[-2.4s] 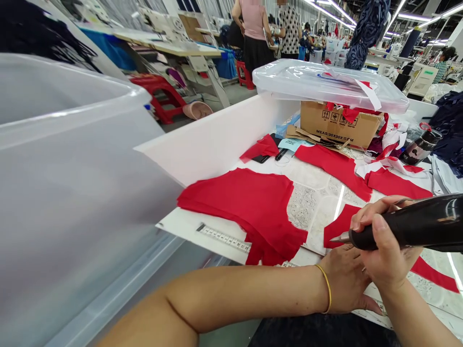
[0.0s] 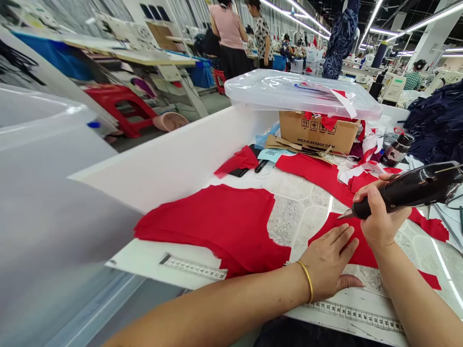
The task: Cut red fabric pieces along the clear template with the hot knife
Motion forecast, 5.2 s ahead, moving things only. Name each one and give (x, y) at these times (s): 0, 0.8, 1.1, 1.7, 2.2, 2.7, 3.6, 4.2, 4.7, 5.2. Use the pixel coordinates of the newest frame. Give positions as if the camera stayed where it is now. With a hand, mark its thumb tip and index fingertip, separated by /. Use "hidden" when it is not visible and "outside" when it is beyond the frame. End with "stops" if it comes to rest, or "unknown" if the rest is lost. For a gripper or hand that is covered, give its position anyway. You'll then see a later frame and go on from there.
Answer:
black hot knife: (405, 191) (408, 187) (423, 188) (440, 192) (444, 193) (450, 196) (417, 241) (434, 243) (454, 246) outside
left hand: (366, 292)/(356, 240) (359, 275)/(350, 233) (360, 283)/(355, 240) (362, 285)/(355, 242) (361, 282)/(355, 242) (350, 254)/(358, 231) (335, 236)/(342, 235) (335, 238)/(349, 232) (334, 247)/(355, 245) (347, 264)/(361, 252)
right hand: (368, 186)/(377, 180) (374, 181)/(383, 181) (390, 179)/(398, 180) (408, 181)/(419, 181) (410, 182)/(419, 182) (418, 181)/(429, 184) (364, 233)/(378, 221) (389, 230)/(402, 224) (415, 232)/(426, 225) (418, 232)/(430, 229)

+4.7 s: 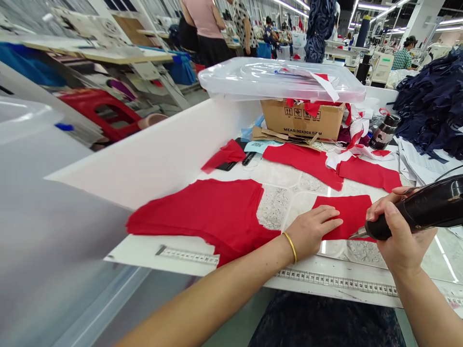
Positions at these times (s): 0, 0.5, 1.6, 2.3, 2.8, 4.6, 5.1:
black hot knife: (418, 210) (430, 212) outside outside outside outside outside
red fabric piece: (346, 215) (346, 215) (346, 215) (346, 215) (346, 215) (317, 233) (239, 192)
left hand: (322, 228)/(342, 224) (334, 241)/(348, 230) (372, 271)/(372, 229) (380, 273)/(379, 232) (386, 277)/(385, 237) (289, 216)/(283, 219) (209, 163)/(215, 166)
right hand: (385, 202)/(396, 195) (389, 203)/(401, 199) (424, 207)/(434, 202) (437, 210)/(451, 209) (451, 212)/(456, 213) (400, 255)/(410, 237) (312, 224)/(320, 227)

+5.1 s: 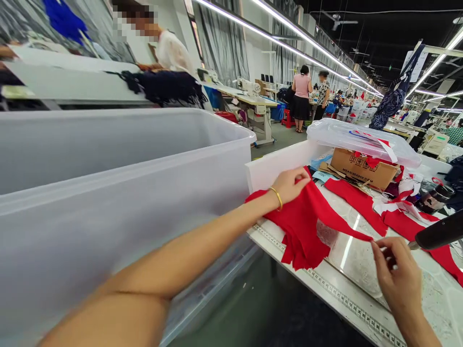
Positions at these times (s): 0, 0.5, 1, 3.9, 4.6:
red fabric piece: (318, 205) (293, 215) (295, 220) hidden hidden
red fabric piece: (356, 200) (356, 200) (356, 200) (355, 198) (418, 271)
left hand: (306, 181)/(307, 184) (289, 204)/(289, 197) (317, 208)/(317, 201) (381, 218)/(379, 223) (422, 243)/(393, 244)
right hand: (371, 246)/(373, 254) (358, 259)/(360, 260) (413, 265)/(410, 253) unknown

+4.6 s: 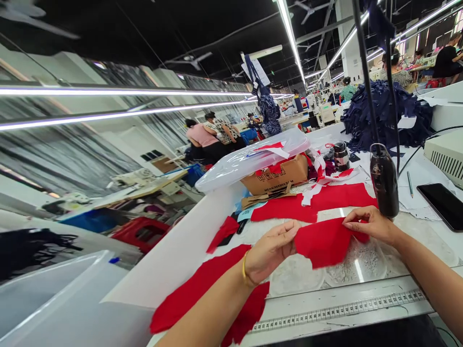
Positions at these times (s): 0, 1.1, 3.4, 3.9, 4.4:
red fabric piece: (326, 241) (326, 251) stops
left hand: (301, 225)/(296, 238) (314, 270)/(310, 242) (314, 259)/(307, 239) stops
right hand: (343, 223)/(342, 226) (354, 221)/(350, 215) unknown

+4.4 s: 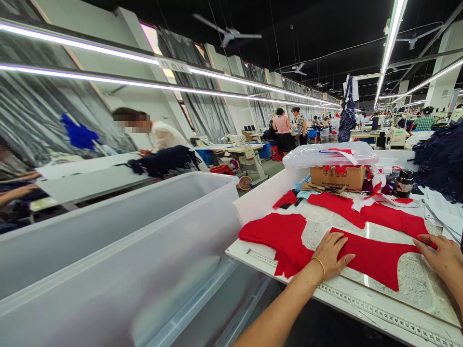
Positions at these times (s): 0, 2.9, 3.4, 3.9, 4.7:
left hand: (354, 256)/(348, 239) (353, 256)/(348, 239) (353, 256)/(347, 239) (349, 251)/(348, 238) (357, 225)/(358, 228)

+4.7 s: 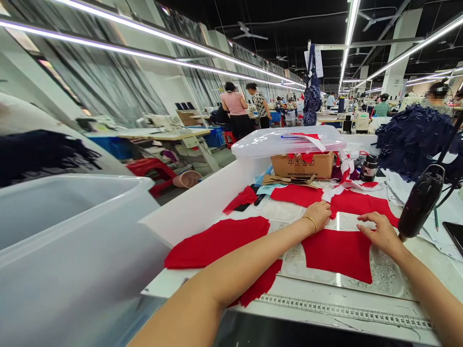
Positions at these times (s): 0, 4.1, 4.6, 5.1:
sheer red fabric piece: (360, 204) hidden (340, 306) (333, 267)
right hand: (357, 223)/(356, 220) (433, 284)/(449, 300) (427, 279)/(428, 295) (392, 241)/(395, 248)

